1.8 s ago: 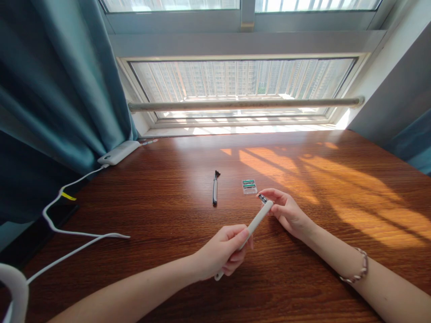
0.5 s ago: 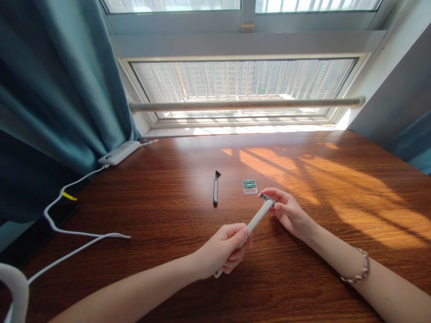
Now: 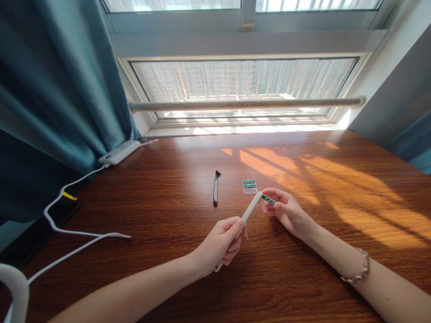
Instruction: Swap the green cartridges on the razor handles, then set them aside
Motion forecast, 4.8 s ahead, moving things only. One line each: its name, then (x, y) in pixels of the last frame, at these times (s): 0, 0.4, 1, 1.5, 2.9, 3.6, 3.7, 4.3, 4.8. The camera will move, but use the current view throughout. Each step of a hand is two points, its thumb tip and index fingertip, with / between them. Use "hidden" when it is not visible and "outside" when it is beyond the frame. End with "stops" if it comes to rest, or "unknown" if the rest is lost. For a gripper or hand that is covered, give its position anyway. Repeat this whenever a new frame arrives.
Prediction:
white cleaning brush: (239, 230) (245, 238) (244, 234) (244, 235) (242, 232) (241, 231) (243, 234) (240, 229) (243, 234)
left hand: (244, 220)/(245, 237) (250, 230)/(250, 247) (247, 226)/(247, 243) (247, 225)/(247, 242) (246, 224)/(247, 241) (246, 223)/(248, 240) (247, 224)/(248, 242) (245, 221)/(247, 238) (246, 224)/(249, 242)
right hand: (274, 206)/(264, 193) (272, 207)/(263, 194) (269, 208)/(263, 193) (268, 209)/(263, 193) (265, 208)/(265, 190) (266, 206)/(269, 186) (265, 208)/(269, 186) (262, 216)/(270, 189) (264, 211)/(271, 186)

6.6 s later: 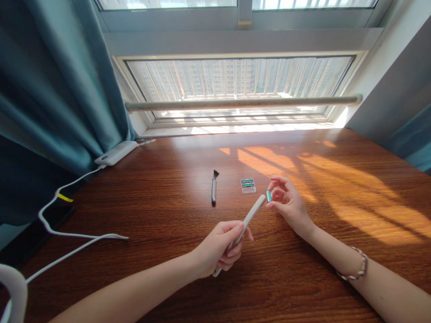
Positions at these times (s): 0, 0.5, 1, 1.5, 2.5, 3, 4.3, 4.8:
white cleaning brush: (240, 232) (241, 233) (238, 230) (244, 230) (238, 225) (229, 216) (231, 222) (233, 221)
green razor cartridge: (269, 196) (269, 196) (267, 199) (256, 223) (264, 206) (262, 207) stops
left hand: (245, 224)/(251, 240) (245, 224)/(251, 240) (243, 220)/(248, 237) (247, 224)/(254, 238) (240, 226)/(240, 237) (233, 220)/(235, 229) (234, 221)/(232, 234) (236, 223)/(236, 235)
right hand: (266, 203)/(272, 181) (267, 203)/(271, 181) (265, 205)/(270, 182) (258, 231)/(245, 215) (259, 216)/(270, 179) (258, 216)/(268, 179) stops

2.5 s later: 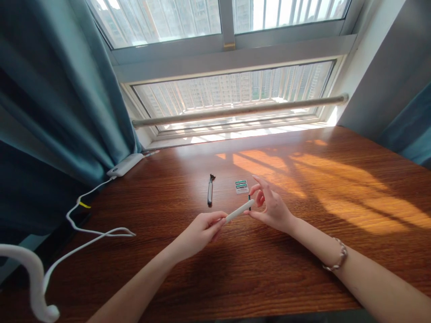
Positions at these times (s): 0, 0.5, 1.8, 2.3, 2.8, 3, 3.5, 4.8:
white cleaning brush: (226, 220) (219, 213) (221, 218) (222, 217) (220, 216) (224, 221) (222, 220) (222, 218)

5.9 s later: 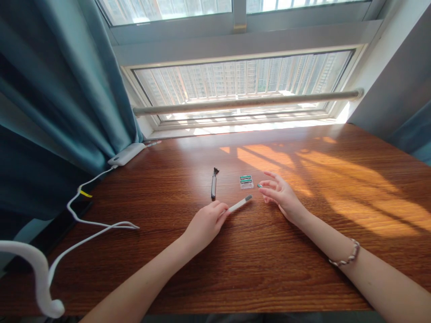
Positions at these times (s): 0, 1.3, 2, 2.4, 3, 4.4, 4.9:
green razor cartridge: (260, 187) (257, 195) (249, 193) (249, 193) (255, 184) stops
clear plastic cartridge case: (246, 182) (246, 182) (246, 182) (246, 182) (249, 183) (255, 180) (256, 180)
green razor cartridge: (246, 178) (246, 178) (246, 178) (246, 178) (249, 178) (255, 174) (257, 175)
left hand: (229, 212)/(231, 216) (247, 211)/(249, 202) (251, 197)/(252, 196) (248, 195)/(249, 182) (248, 193)/(246, 176) (254, 186)/(253, 172) (254, 187)/(255, 172)
right hand: (261, 189)/(264, 173) (262, 194)/(252, 183) (258, 198)/(254, 193) (259, 196)/(256, 194) (263, 188)/(261, 186) (262, 191)/(261, 182) (259, 191)/(263, 172)

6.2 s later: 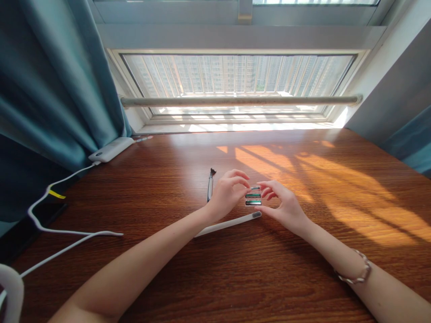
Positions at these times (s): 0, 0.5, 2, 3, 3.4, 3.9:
white cleaning brush: (228, 223) (228, 223) (268, 242) (274, 205) (274, 204) (271, 210)
green razor cartridge: (253, 203) (262, 191) stops
clear plastic cartridge case: (253, 196) (262, 186) stops
green razor cartridge: (253, 188) (244, 175) (238, 200) (247, 200) stops
left hand: (250, 188)/(252, 190) (243, 178)/(241, 178) (243, 210)/(240, 192) (250, 211)/(250, 195) stops
right hand: (258, 207)/(258, 186) (266, 193)/(267, 178) (266, 217)/(268, 213) (275, 210)/(263, 196) (275, 209)/(264, 196) (273, 213)/(261, 201)

